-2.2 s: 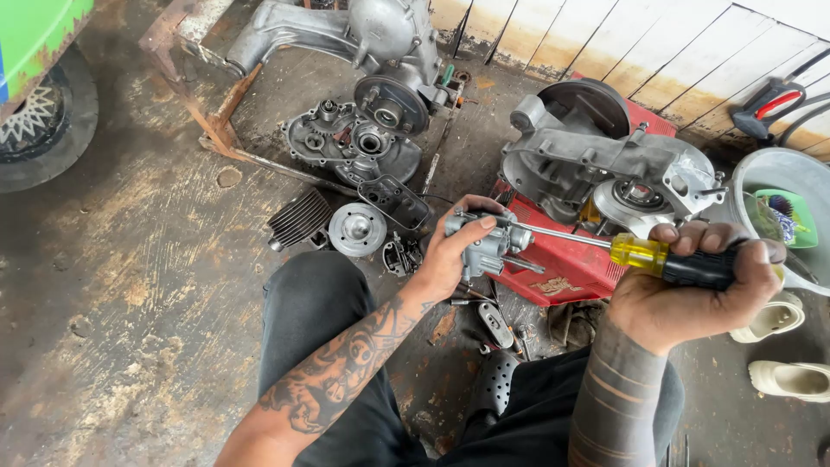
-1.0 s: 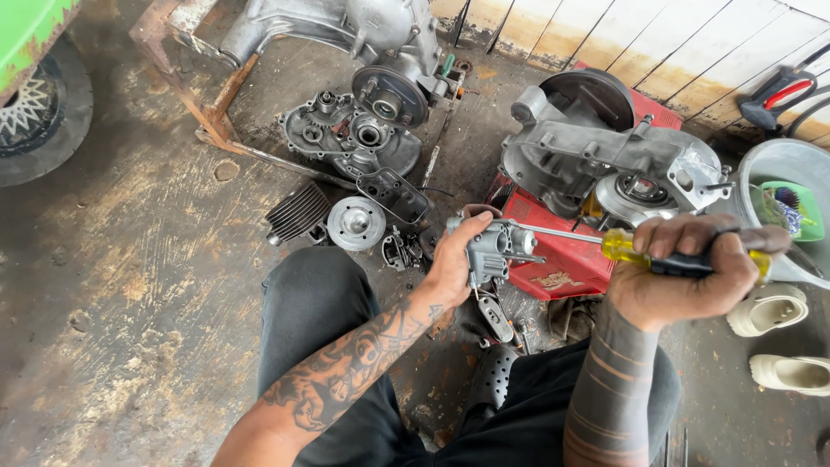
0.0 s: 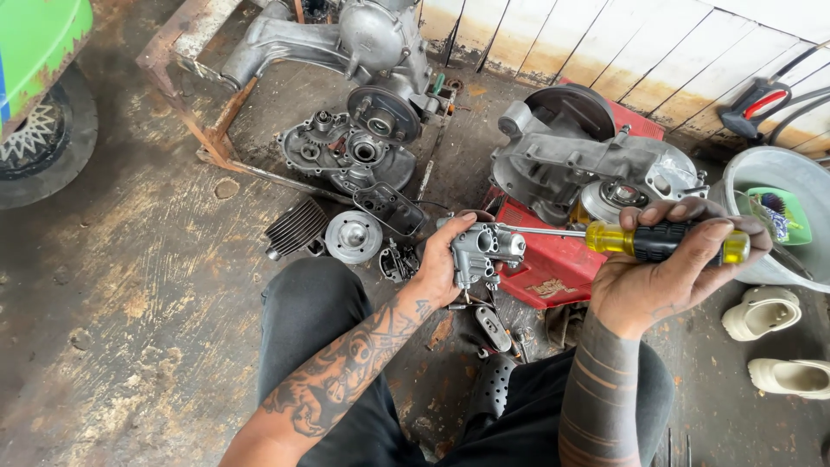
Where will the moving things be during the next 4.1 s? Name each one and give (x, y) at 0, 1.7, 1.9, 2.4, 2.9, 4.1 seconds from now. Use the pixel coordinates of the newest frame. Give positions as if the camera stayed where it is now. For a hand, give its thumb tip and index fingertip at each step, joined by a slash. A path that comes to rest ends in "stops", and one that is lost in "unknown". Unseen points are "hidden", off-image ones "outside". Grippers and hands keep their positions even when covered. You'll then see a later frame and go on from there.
gray metal carburetor: (484, 252) (464, 240) (466, 234) (460, 235) (459, 232) (464, 240)
yellow and black screwdriver: (628, 240) (610, 212) (596, 213) (582, 224) (569, 224) (573, 228)
left hand: (466, 217)/(489, 218) (445, 209)/(469, 213) (444, 204)/(468, 203) (440, 203)/(465, 202) (437, 202)/(461, 201) (442, 205)/(469, 210)
right hand: (719, 226)/(757, 217) (675, 227)/(657, 200) (664, 213)/(677, 201) (638, 230)/(683, 222) (611, 231)/(678, 233) (626, 247)/(687, 220)

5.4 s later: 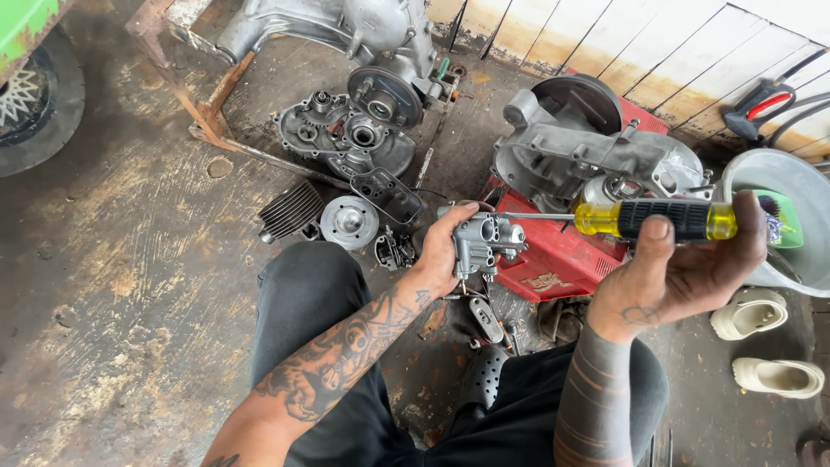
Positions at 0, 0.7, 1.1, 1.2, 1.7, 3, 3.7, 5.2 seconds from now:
yellow and black screwdriver: (617, 218) (619, 217) (623, 226) (624, 220) (628, 215) (629, 217) (624, 222) (637, 217)
left hand: (467, 208)/(486, 211) (469, 209)/(491, 214) (471, 210)/(492, 218) (470, 209)/(492, 220) (472, 212)/(490, 224) (476, 216)/(494, 226) stops
right hand: (670, 218)/(751, 195) (697, 225)/(751, 200) (703, 233)/(750, 205) (715, 234)/(774, 202) (718, 229)/(753, 208) (725, 234)/(767, 190) (695, 218)/(756, 183) (681, 208)/(778, 195)

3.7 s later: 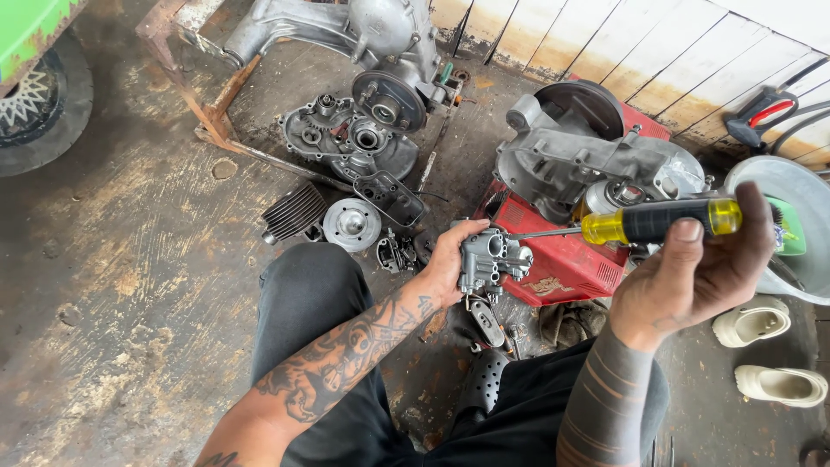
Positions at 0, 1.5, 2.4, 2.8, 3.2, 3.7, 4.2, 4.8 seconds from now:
right hand: (695, 224)/(755, 190) (681, 213)/(778, 202) (679, 230)/(775, 207) (675, 224)/(763, 190) (687, 231)/(754, 203) (703, 233)/(765, 203) (703, 227)/(787, 203) (683, 222)/(746, 201)

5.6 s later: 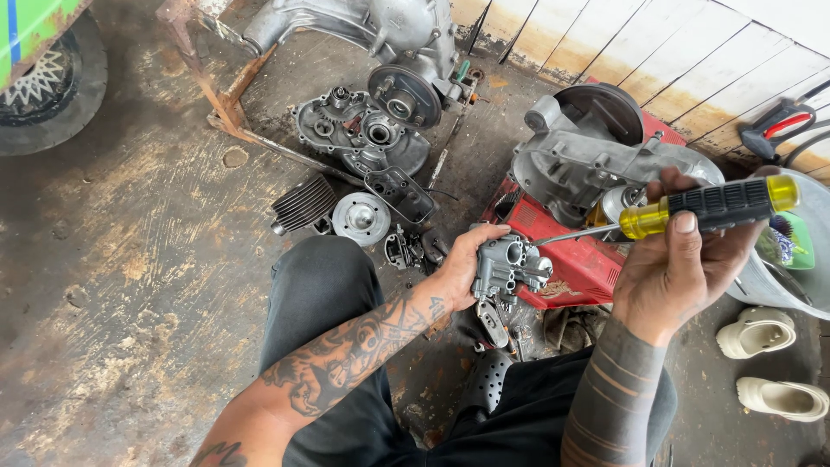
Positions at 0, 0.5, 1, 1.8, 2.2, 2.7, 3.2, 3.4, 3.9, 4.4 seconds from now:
yellow and black screwdriver: (665, 217) (658, 231) (661, 225) (661, 224) (667, 259) (552, 241) (550, 241) (551, 242) (553, 241) (706, 267)
right hand: (685, 214)/(755, 179) (674, 217)/(755, 189) (680, 217)/(757, 180) (709, 241)/(773, 191) (706, 246)/(727, 214) (546, 237)/(556, 232) (526, 254)/(540, 243) (529, 246)/(546, 246) (531, 255)/(535, 238) (785, 234)/(803, 222)

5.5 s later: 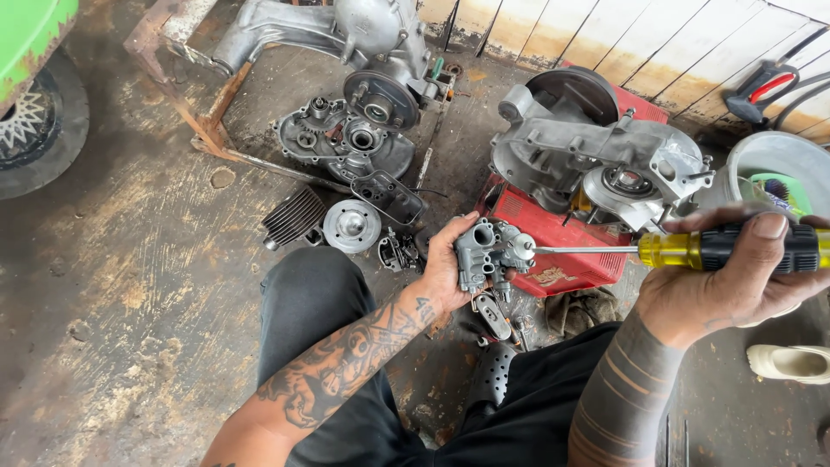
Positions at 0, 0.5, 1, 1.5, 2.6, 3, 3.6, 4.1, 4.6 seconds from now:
yellow and black screwdriver: (694, 250) (684, 243) (680, 243) (671, 244) (670, 252) (663, 267) (630, 240) (623, 231) (638, 249)
right hand: (778, 223)/(826, 216) (778, 235)/(816, 209) (766, 225)/(817, 207) (750, 223)/(803, 215) (745, 229)/(795, 229) (725, 248)/(807, 240) (686, 238)/(768, 219) (681, 222)/(752, 193) (694, 237)/(757, 222)

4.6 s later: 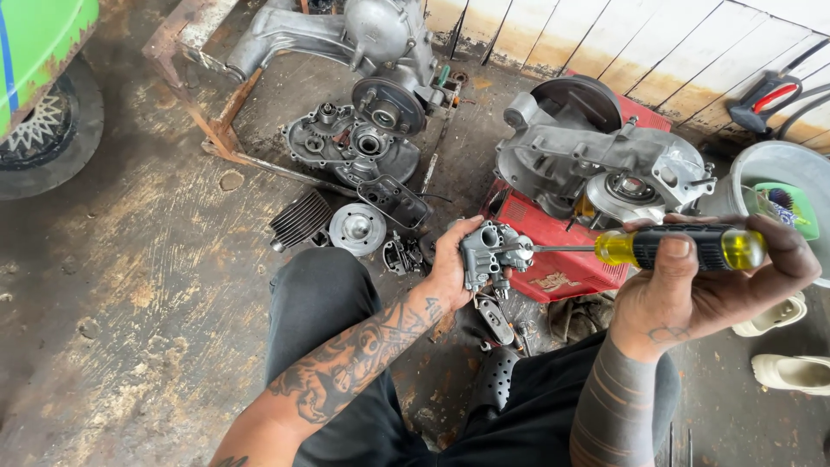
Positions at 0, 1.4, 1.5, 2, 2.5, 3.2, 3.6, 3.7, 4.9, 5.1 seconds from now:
yellow and black screwdriver: (639, 249) (658, 239) (660, 239) (655, 236) (623, 221) (632, 223) (636, 226) (637, 226) (647, 223) (645, 221)
right hand: (694, 238)/(756, 223) (735, 225)/(804, 225) (736, 223)/(804, 224) (721, 209)/(797, 220) (667, 207)/(758, 210) (686, 210)/(750, 187) (690, 214)/(748, 185) (708, 214)/(767, 187) (733, 208)/(768, 185) (748, 214)/(783, 175)

